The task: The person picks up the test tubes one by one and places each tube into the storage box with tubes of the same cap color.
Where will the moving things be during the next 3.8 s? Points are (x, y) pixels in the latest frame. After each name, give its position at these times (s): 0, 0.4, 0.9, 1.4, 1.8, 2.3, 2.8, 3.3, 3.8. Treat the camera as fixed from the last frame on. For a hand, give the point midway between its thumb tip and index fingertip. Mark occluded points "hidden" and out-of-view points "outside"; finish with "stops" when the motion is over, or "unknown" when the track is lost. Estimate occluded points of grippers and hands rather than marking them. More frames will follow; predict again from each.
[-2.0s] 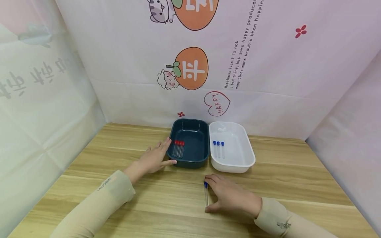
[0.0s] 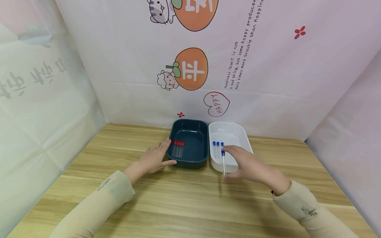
clear test tube with blue cap: (224, 163) (227, 156) (228, 153) stops
right hand: (227, 163) (229, 156) (231, 153) stops

